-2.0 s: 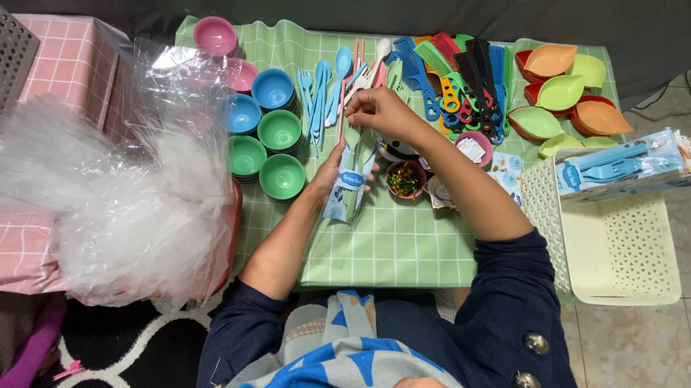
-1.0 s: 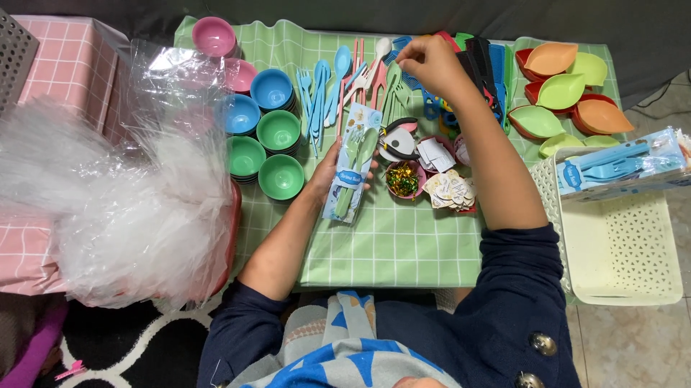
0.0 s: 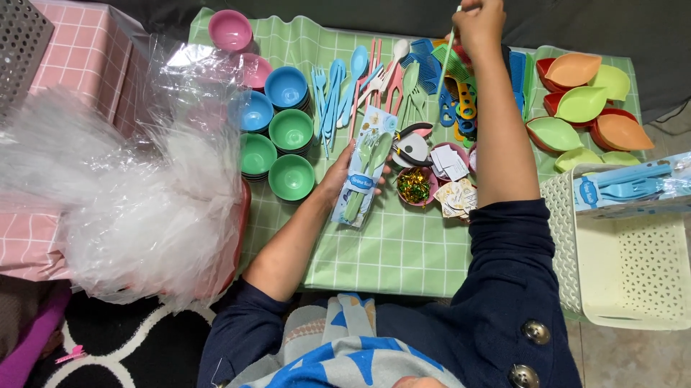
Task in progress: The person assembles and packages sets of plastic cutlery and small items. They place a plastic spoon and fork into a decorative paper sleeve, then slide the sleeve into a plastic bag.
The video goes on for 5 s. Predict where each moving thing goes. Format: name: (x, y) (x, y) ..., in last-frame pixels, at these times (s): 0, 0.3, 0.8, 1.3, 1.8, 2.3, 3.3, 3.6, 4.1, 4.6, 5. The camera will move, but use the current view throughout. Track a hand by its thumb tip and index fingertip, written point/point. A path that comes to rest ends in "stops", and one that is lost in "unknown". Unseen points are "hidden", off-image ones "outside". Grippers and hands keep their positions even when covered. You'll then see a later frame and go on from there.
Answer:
floral packet with green spoon and fork: (364, 167) (364, 168) (363, 167) (363, 166) (364, 166) (365, 168) (371, 183) stops
pair of green chopsticks: (446, 60) (444, 107) (421, 92) (419, 90) (438, 76) (447, 85) (406, 109) (397, 118) (382, 121) (379, 126) (383, 132)
left hand: (355, 140)/(388, 154) (354, 141)/(388, 157) (353, 140)/(388, 157) (353, 138)/(389, 157) (354, 138)/(388, 156) (353, 141)/(387, 157) (365, 150)/(398, 173) (366, 153)/(398, 170) (369, 153)/(400, 175) (363, 149)/(397, 168) (362, 148)/(396, 166)
right hand: (459, 16)/(463, 9) (430, 65)/(430, 67) (412, 67)/(419, 68) (415, 74)/(412, 65) (424, 53)/(430, 48) (464, 46)/(463, 28) (423, 75)/(426, 59) (408, 88)/(409, 75) (381, 87)/(377, 71) (387, 90)/(383, 76) (388, 92)/(387, 84)

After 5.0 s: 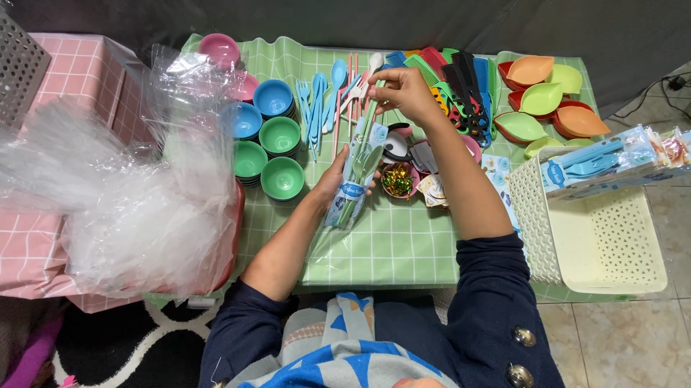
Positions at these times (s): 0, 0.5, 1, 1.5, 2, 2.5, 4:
floral packet with green spoon and fork: (356, 176) (355, 176) (351, 175) (348, 175) (353, 171) (356, 195) (382, 143)
pair of green chopsticks: (366, 128) (357, 135) (351, 147) (346, 167) (349, 170) (353, 195) hidden
left hand: (349, 145)/(381, 160) (347, 145)/(379, 160) (342, 138)/(375, 158) (339, 137)/(373, 155) (363, 171)/(372, 152) (369, 181)/(378, 154) (371, 121)/(374, 124)
right hand: (368, 91)/(366, 85) (354, 98)/(351, 94) (354, 99)/(350, 96) (343, 120)/(339, 113) (362, 110)/(355, 106) (370, 150)/(364, 138) (408, 134)/(417, 94)

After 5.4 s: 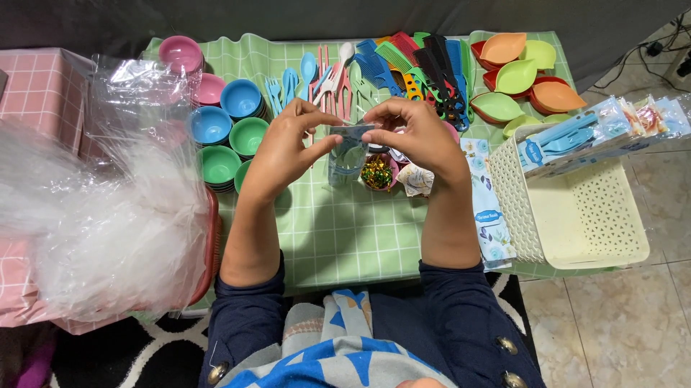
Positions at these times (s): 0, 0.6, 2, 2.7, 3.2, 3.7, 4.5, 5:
floral packet with green spoon and fork: (349, 151) (346, 151) (677, 181) (644, 176) (639, 184) stops
pair of green chopsticks: hidden hidden (664, 177) (635, 170) (630, 179) stops
blue floral paper sleeve: (486, 202) (486, 202) (486, 202) (486, 202) (486, 202) (486, 202) (483, 196) (357, 91)
left hand: (335, 139)/(342, 122) (325, 131)/(335, 132) (294, 117)/(295, 117) (284, 112)/(288, 109) (276, 102)/(276, 93) (283, 110)/(280, 98) (327, 133)/(325, 118) (357, 144)/(359, 100)
right hand: (364, 138)/(363, 123) (367, 128)/(362, 131) outside outside (664, 180)/(676, 181) (462, 216)/(492, 210) (501, 194)/(507, 198) (345, 137)/(352, 130)

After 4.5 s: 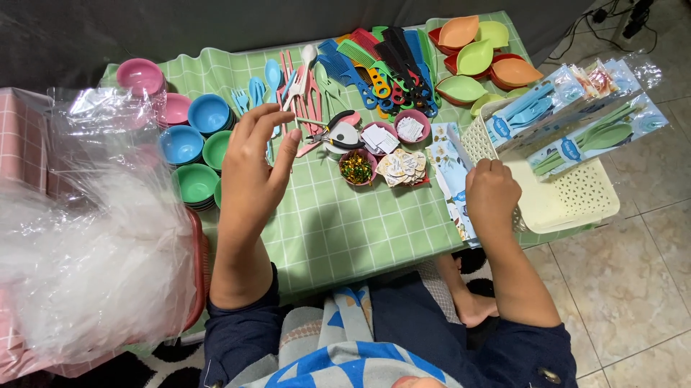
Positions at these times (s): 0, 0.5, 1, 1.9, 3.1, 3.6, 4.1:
blue floral paper sleeve: (458, 172) (316, 83) (319, 102) (324, 57) (332, 128) (345, 133) (356, 117)
left hand: (298, 133)/(294, 118) (329, 139)/(325, 97) (310, 119)/(311, 104) (310, 116)/(313, 122) (331, 158)/(325, 157) (48, 176)/outside (110, 162)/(79, 141)
right hand: (476, 170)/(483, 173) (316, 134)/(322, 126) (323, 106)/(328, 109) (331, 125)/(348, 134) (342, 135)/(356, 142) (369, 118)/(369, 116) (377, 105)/(380, 112)

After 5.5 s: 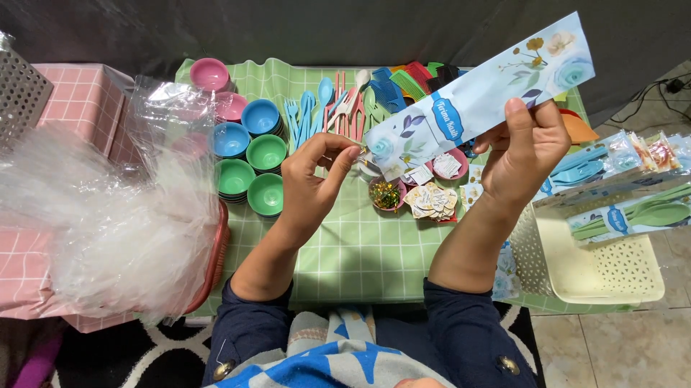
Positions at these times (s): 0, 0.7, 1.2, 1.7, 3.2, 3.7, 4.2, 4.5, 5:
blue floral paper sleeve: (480, 99) (491, 104) (509, 118) (510, 114) (465, 92) (444, 66) (393, 56) (399, 56) (393, 55)
clear plastic bag: (358, 172) (361, 176) (370, 178) (375, 184) (371, 187) (375, 183) stops
left hand: (354, 149)/(354, 153) (350, 146)/(349, 151) (355, 149)/(353, 153) (370, 158)/(362, 159) (389, 171)/(378, 133) (386, 159)/(371, 122) (381, 154)/(354, 107) (381, 153)/(345, 95) (369, 146)/(348, 100)
right hand: (514, 101)/(509, 120) (514, 111)/(514, 140) (538, 133)/(529, 162) (534, 123)/(525, 140) (465, 93)/(483, 74) (414, 127)/(439, 83) (392, 134)/(403, 109) (386, 136)/(398, 142) (391, 130)/(398, 130)

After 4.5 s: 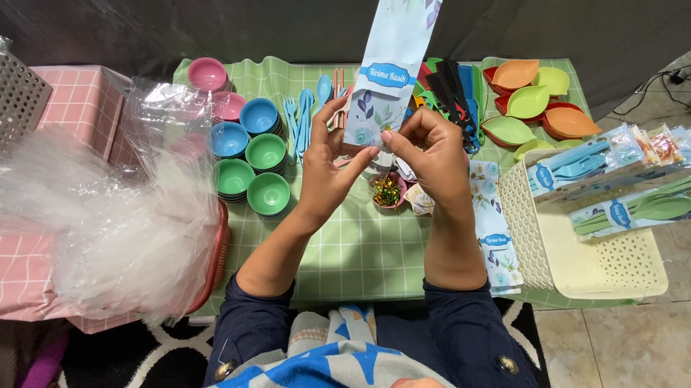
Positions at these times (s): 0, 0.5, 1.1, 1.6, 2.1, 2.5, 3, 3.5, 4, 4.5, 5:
blue floral paper sleeve: (395, 52) (389, 51) (395, 54) (392, 60) (366, 59) (362, 59) (361, 58) (367, 56) (374, 64) (371, 56) (405, 49)
left hand: (379, 150)/(341, 93) (367, 143)/(345, 97) (370, 142)/(346, 93) (364, 142)/(350, 100) (363, 142)/(361, 101) (362, 144)/(350, 98) (365, 142)/(346, 94) (366, 144)/(341, 92) (348, 136)/(342, 95) (363, 151)/(350, 99) (367, 157)/(355, 102)
right hand: (384, 133)/(397, 139) (389, 127)/(396, 127) (378, 131)/(390, 142) (375, 137)/(381, 139) (373, 129)/(385, 135) (377, 124)/(386, 125) (371, 124)/(383, 127) (370, 121)/(382, 127) (369, 137)/(381, 133) (372, 122)/(381, 121) (419, 107)/(421, 102)

